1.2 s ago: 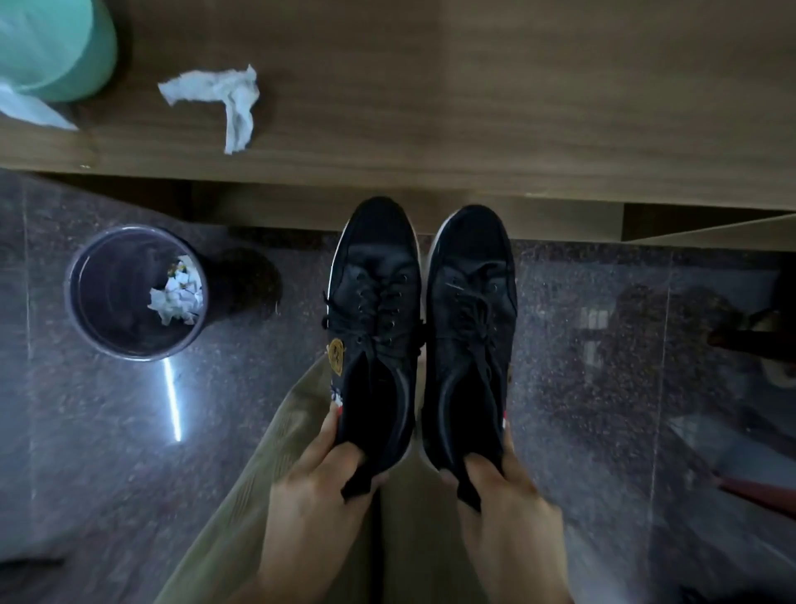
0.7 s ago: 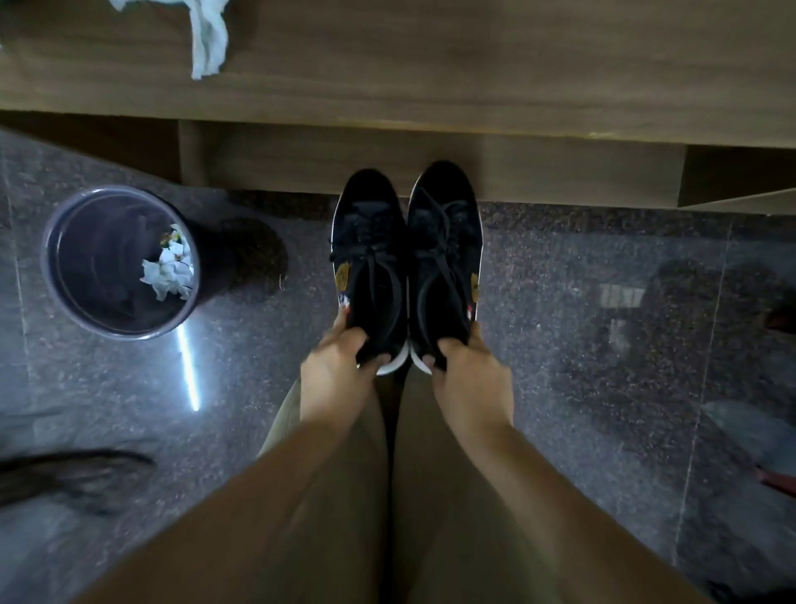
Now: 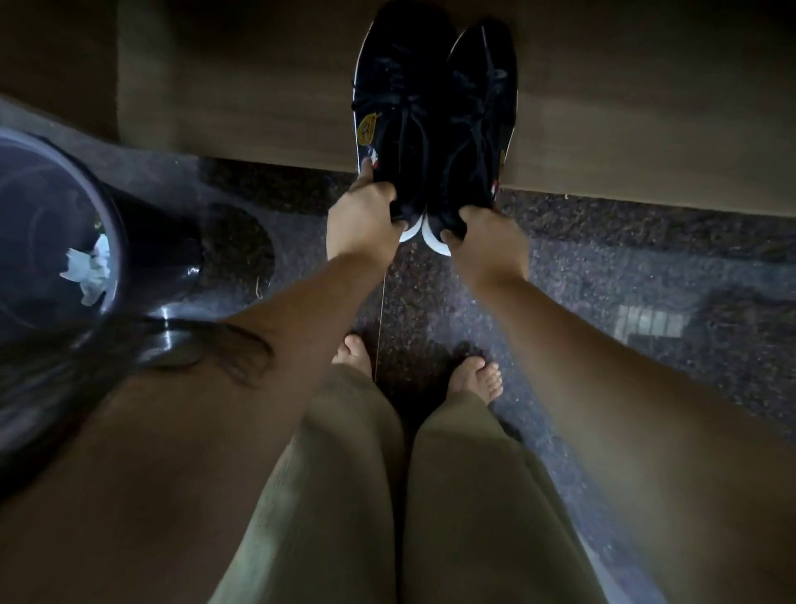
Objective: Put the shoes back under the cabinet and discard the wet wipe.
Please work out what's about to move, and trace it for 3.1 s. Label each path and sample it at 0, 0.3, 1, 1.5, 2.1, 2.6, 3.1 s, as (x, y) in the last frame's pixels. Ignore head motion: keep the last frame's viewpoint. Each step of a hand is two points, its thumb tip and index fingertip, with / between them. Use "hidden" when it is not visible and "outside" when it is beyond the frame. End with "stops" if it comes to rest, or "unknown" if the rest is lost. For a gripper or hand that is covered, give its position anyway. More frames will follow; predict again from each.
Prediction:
black sneaker with white sole (left shoe): (398, 118) (403, 72) (385, 119) stops
black sneaker with white sole (right shoe): (473, 131) (481, 79) (461, 119) stops
left hand: (401, 223)/(389, 208) (415, 173)/(399, 157) (410, 169)/(406, 125) (43, 16)/outside outside outside outside
right hand: (450, 228)/(460, 230) (464, 181)/(466, 176) (441, 185)/(450, 125) unknown

